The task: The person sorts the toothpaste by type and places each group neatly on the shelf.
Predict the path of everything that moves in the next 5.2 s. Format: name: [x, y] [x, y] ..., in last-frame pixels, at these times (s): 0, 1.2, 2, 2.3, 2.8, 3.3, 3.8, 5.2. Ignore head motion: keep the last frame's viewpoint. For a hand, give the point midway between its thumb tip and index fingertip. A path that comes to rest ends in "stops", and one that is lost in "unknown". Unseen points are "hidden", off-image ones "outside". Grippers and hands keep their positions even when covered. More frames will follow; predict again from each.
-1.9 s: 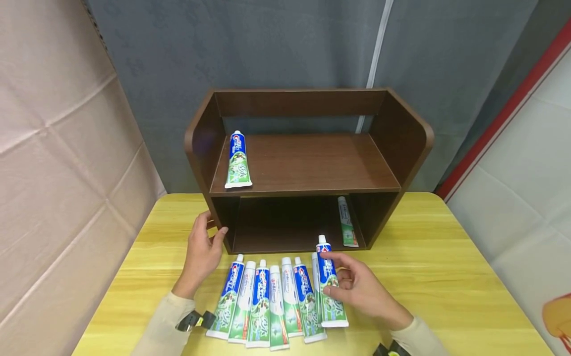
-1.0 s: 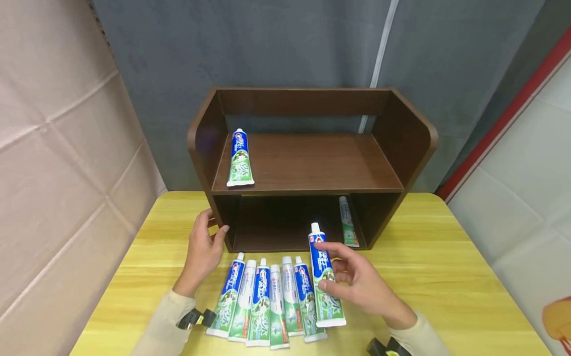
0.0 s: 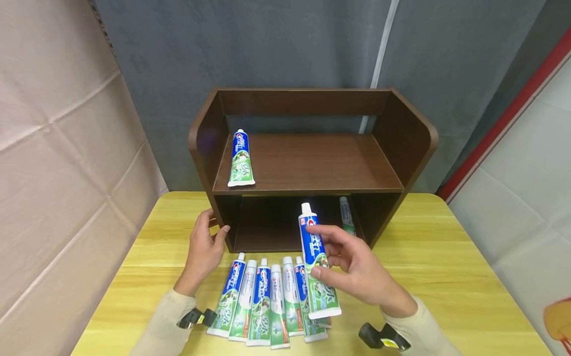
blue and green Crest toothpaste tube: [317, 263] [309, 227] [303, 201] [300, 189] [296, 177] [294, 163] [287, 156] [279, 156]
right hand: [310, 251] [303, 217] [297, 190] [293, 179] [289, 165] [287, 151] [280, 144] [271, 148]

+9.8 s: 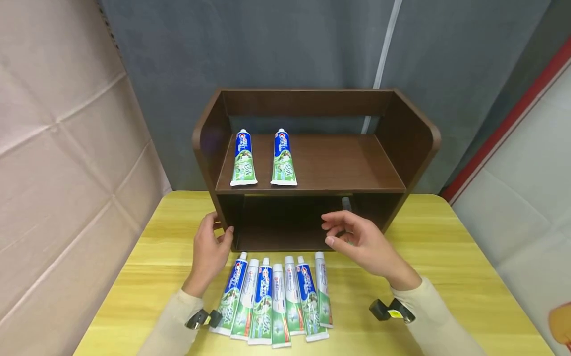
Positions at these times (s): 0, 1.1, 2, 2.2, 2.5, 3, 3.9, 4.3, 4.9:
white and green toothpaste tube: [323, 289] [323, 289] [323, 289] [323, 289] [323, 290] [323, 291] [324, 292] [324, 287] [326, 277]
right hand: [325, 233] [327, 263] [324, 286] [324, 288] [321, 295] [323, 298] [325, 305] [327, 299] [328, 289]

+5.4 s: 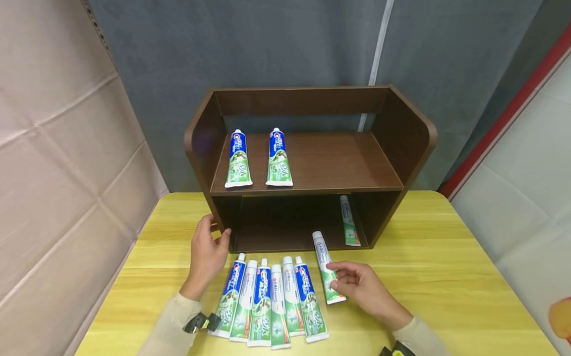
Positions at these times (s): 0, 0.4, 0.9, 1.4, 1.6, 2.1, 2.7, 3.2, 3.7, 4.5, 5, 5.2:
white and green toothpaste tube: [327, 268] [328, 260] [326, 250] [330, 238] [330, 233] [330, 225] stops
right hand: [329, 281] [331, 272] [330, 262] [330, 248] [330, 244] [330, 235] [328, 229] [329, 231] [329, 231] [333, 233] [328, 241] [325, 246]

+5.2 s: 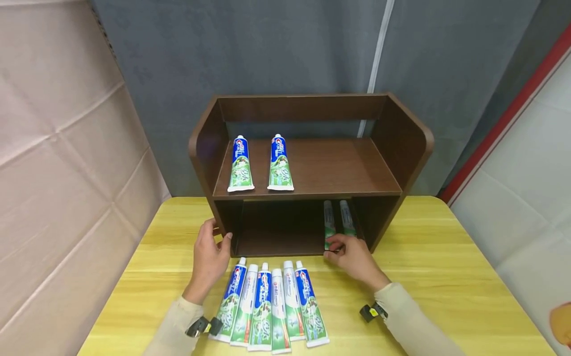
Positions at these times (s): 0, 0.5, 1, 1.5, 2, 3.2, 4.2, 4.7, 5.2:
blue and green Crest toothpaste tube: [309, 304] [309, 304] [309, 304] [309, 304] [309, 304] [308, 304] [310, 299] [316, 289] [316, 283]
right hand: [326, 250] [319, 259] [315, 270] [313, 282] [309, 301] [302, 310] [306, 305] [311, 296] [313, 289]

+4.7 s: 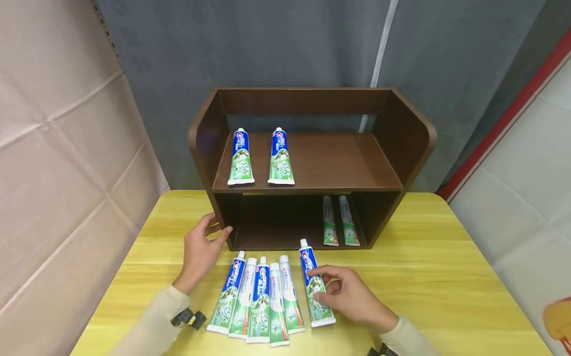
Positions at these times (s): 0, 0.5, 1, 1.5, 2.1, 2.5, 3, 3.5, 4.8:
blue and green Crest toothpaste tube: [314, 284] [315, 278] [317, 274] [322, 266] [326, 254] [328, 239] [325, 211] [324, 182] [313, 154]
right hand: [310, 291] [312, 284] [316, 280] [323, 272] [328, 257] [331, 241] [329, 215] [326, 187] [312, 153]

